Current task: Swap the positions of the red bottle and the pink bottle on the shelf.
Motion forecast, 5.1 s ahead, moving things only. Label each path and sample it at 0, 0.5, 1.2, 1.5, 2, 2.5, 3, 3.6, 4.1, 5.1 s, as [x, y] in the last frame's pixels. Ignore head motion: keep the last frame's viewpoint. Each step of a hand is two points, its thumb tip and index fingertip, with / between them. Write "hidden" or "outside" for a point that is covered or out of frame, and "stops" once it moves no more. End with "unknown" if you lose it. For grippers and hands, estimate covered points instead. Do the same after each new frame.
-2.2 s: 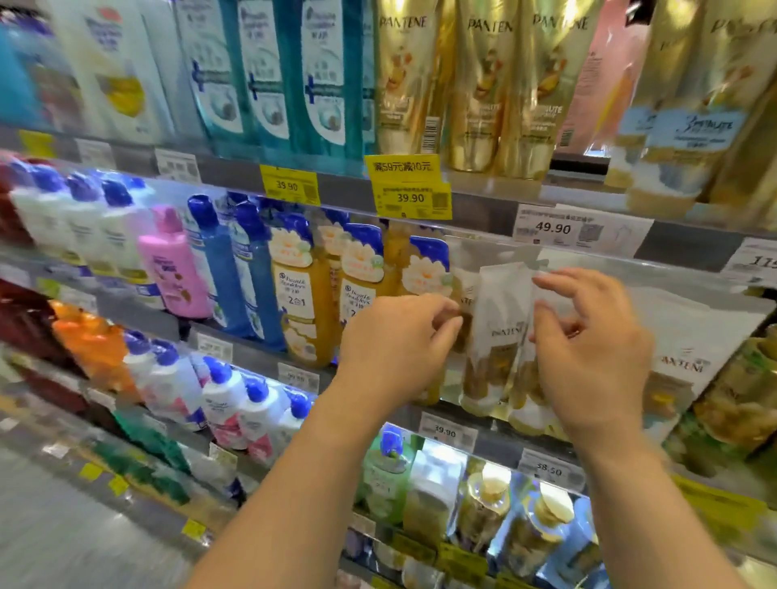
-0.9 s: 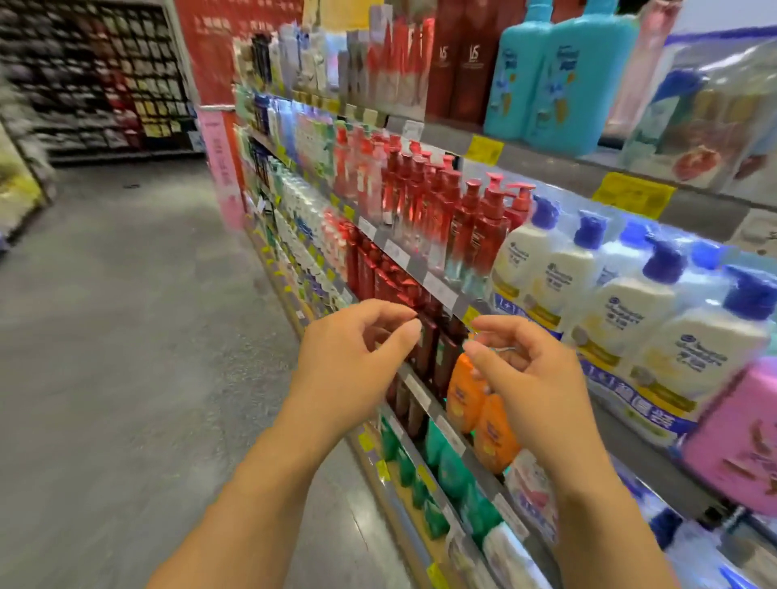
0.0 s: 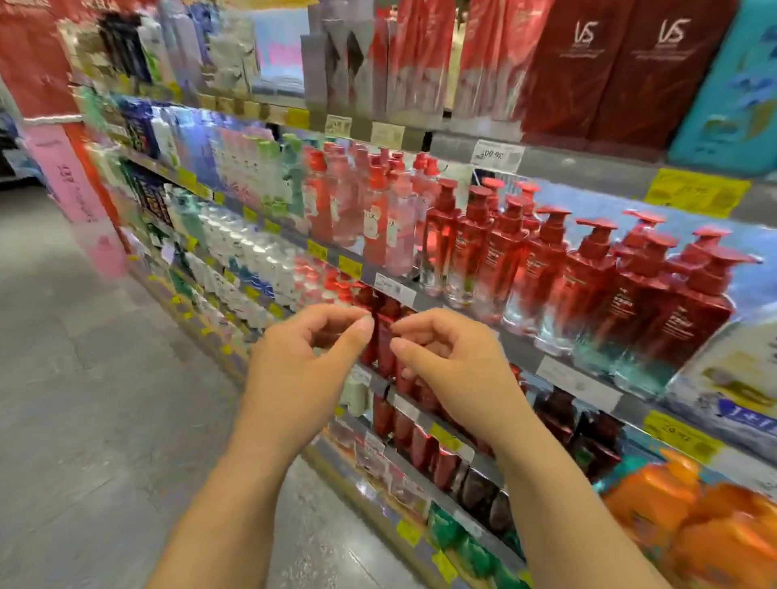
red LUX pump bottle: [318, 202] [318, 202] [318, 202] [318, 202] [318, 202] [318, 202] [318, 202] [305, 180] [350, 198] [356, 190]
pink LUX pump bottle: [402, 227] [402, 227] [402, 227] [402, 227] [402, 227] [402, 227] [402, 227] [401, 228] [390, 220] [318, 193]
left hand: [366, 322]/[370, 308] [425, 228]/[428, 226] [417, 230]/[420, 234] [319, 220]/[321, 220] [258, 199]/[257, 201] [304, 174]/[307, 162] [330, 174]/[311, 151] [314, 157]/[306, 147] [360, 175]/[354, 165] [306, 155]/[306, 153]
right hand: [393, 342]/[389, 333] [534, 289]/[531, 282] [462, 253]/[458, 247] [362, 243]/[356, 237] [300, 221]/[297, 216] [359, 195]/[362, 187] [380, 182]/[387, 168] [383, 201]/[417, 188] [372, 202]/[386, 181] [297, 179]/[313, 159]

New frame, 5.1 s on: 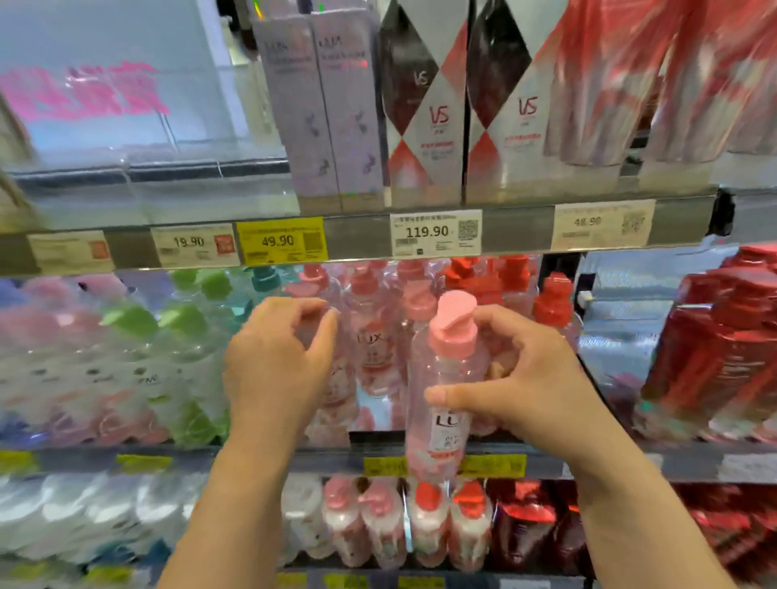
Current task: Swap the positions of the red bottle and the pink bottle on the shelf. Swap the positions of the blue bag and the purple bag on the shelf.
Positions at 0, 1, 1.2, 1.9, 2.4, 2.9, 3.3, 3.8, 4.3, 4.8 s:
pink LUX pump bottle: [443, 392] [369, 373] [369, 373] [369, 373] [369, 373] [369, 373] [369, 373] hidden hidden hidden
left hand: [330, 313]/[324, 307] [323, 346]/[328, 318] [315, 353]/[317, 327] [317, 350]/[301, 346] [333, 339]/[302, 358] [95, 517]/[59, 560] unknown
right hand: [433, 406]/[441, 336] [363, 340]/[401, 300] [406, 332]/[437, 298] [393, 343]/[432, 322] [385, 346]/[405, 335] [148, 556]/[167, 518] outside outside outside outside

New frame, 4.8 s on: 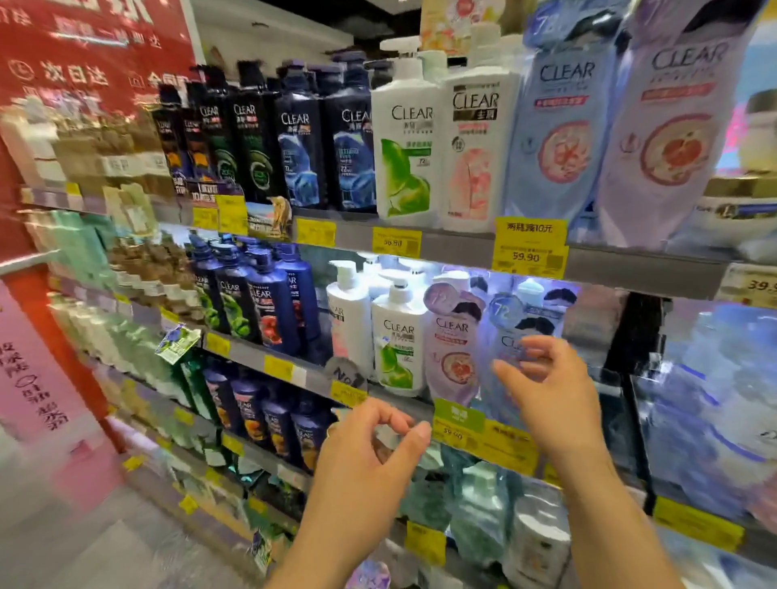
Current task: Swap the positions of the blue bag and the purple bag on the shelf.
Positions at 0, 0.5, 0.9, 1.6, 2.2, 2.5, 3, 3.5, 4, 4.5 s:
light blue CLEAR shampoo bottle: [514, 358] [514, 358] [521, 369] [533, 297] [498, 267] [465, 256] [467, 276] [451, 307] [424, 301] [462, 298]
purple CLEAR shampoo bottle: [670, 124] [670, 124] [670, 124] [670, 124] [670, 132] [664, 124] [638, 260] [549, 375] [521, 367] [521, 365]
left hand: [424, 423]/[408, 434] [450, 370]/[435, 364] [490, 354]/[464, 317] [552, 310]/[541, 247] [523, 275]/[503, 226] [488, 250]/[471, 209] [497, 265]/[470, 226] [475, 297]/[451, 260] [441, 290]/[423, 258] [478, 287]/[463, 254]
right hand: [495, 360]/[517, 342] [498, 356]/[553, 323] [489, 370]/[534, 326] [520, 251]/[537, 226] [624, 113]/[715, 55] [616, 117]/[706, 60] [602, 267]/[640, 206] [523, 373]/[556, 333] [500, 367]/[533, 329] [561, 345]/[577, 339]

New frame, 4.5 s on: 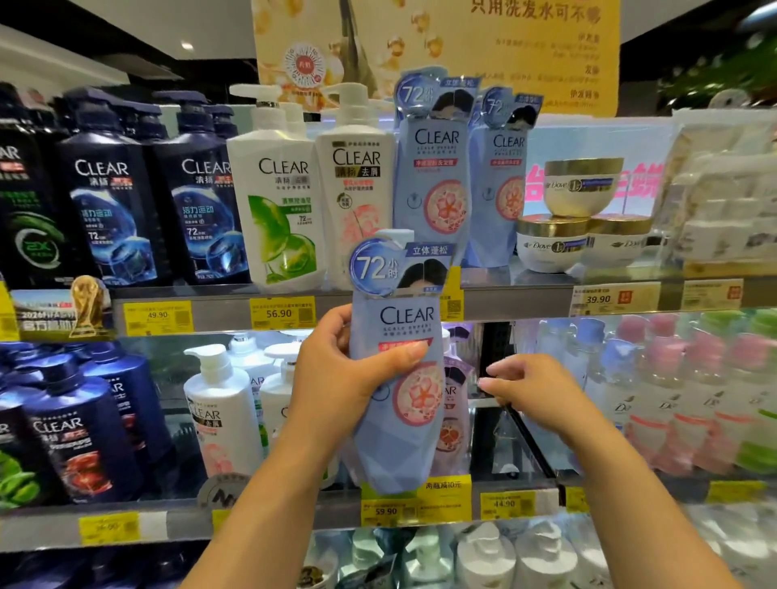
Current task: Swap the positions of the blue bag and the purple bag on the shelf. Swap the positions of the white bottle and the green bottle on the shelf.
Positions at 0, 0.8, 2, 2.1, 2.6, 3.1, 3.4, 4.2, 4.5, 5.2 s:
light blue CLEAR shampoo bottle: [399, 367] [561, 201] [516, 185] stops
white and green CLEAR pump bottle: [279, 204] [279, 204] [279, 204] [279, 204] [279, 204] [279, 204] [283, 206] [261, 198] [234, 208] [197, 398]
left hand: [421, 353]/[383, 317] [526, 209]/[485, 188] [456, 296]/[435, 286] [447, 295]/[425, 286] [331, 321]/[319, 311] [234, 230]/[218, 203] [254, 235]/[240, 198] [235, 231]/[236, 202] [220, 237]/[219, 214] [202, 425]/[201, 378]
right hand: [474, 381]/[481, 371] [549, 241]/[566, 179] [505, 200]/[512, 167] [507, 200]/[514, 169] [515, 155]/[545, 126] [257, 181]/[282, 132] [242, 135]/[293, 89] [233, 183]/[259, 113] [194, 218]/[218, 158] [163, 404]/[213, 340]

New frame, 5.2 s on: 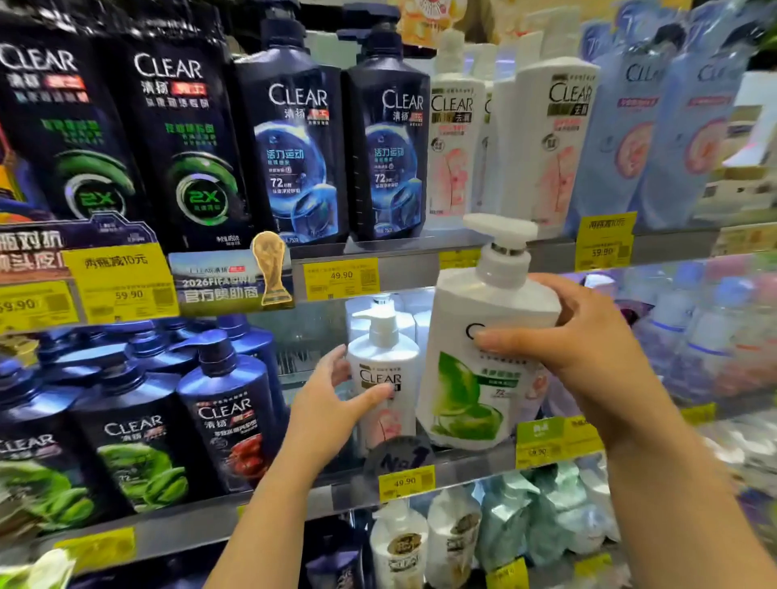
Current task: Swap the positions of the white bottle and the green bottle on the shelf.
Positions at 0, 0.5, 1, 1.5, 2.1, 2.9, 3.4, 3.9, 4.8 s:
white and green CLEAR pump bottle: [488, 352] [492, 373] [442, 374] [385, 367] [392, 390] [413, 367] stops
white CLEAR pump bottle with pink flowers: [385, 383] [387, 393] [343, 397] [294, 401] [327, 403] [501, 191] [496, 131] [480, 135] [467, 154]
left hand: [389, 391]/[351, 346] [405, 395]/[376, 356] [368, 393]/[317, 346] [324, 387]/[269, 346] [356, 389]/[306, 330] [571, 136]/[512, 102] [576, 66]/[490, 45] [553, 76]/[473, 26] [477, 170]/[448, 146]
right hand: [482, 359]/[493, 290] [491, 364]/[499, 317] [436, 378]/[445, 324] [383, 390]/[385, 328] [379, 397]/[382, 346] [557, 226]/[567, 145] [511, 156]/[573, 16] [488, 162]/[524, 33] [503, 192]/[510, 129]

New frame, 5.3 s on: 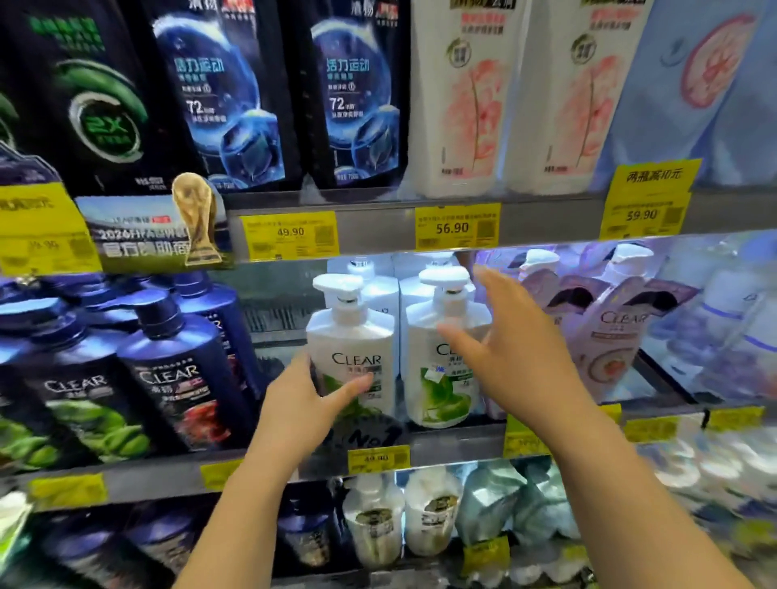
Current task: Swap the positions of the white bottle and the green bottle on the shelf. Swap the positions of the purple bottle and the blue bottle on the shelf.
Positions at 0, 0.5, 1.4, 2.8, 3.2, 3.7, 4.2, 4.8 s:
light blue CLEAR shampoo bottle: [743, 85] [743, 85] [743, 85] [743, 85] [743, 85] [743, 85] outside outside
purple CLEAR shampoo bottle: [611, 334] [611, 334] [611, 334] [674, 333] [678, 332] [728, 290] stops
left hand: [372, 379]/[339, 355] [382, 384]/[356, 367] [506, 366]/[482, 351] [587, 334]/[554, 291] [593, 322]/[529, 260] outside outside outside
right hand: [440, 324]/[470, 267] [436, 298]/[466, 294] [654, 296]/[658, 323] [665, 312]/[631, 273] [681, 317]/[664, 270] outside outside outside

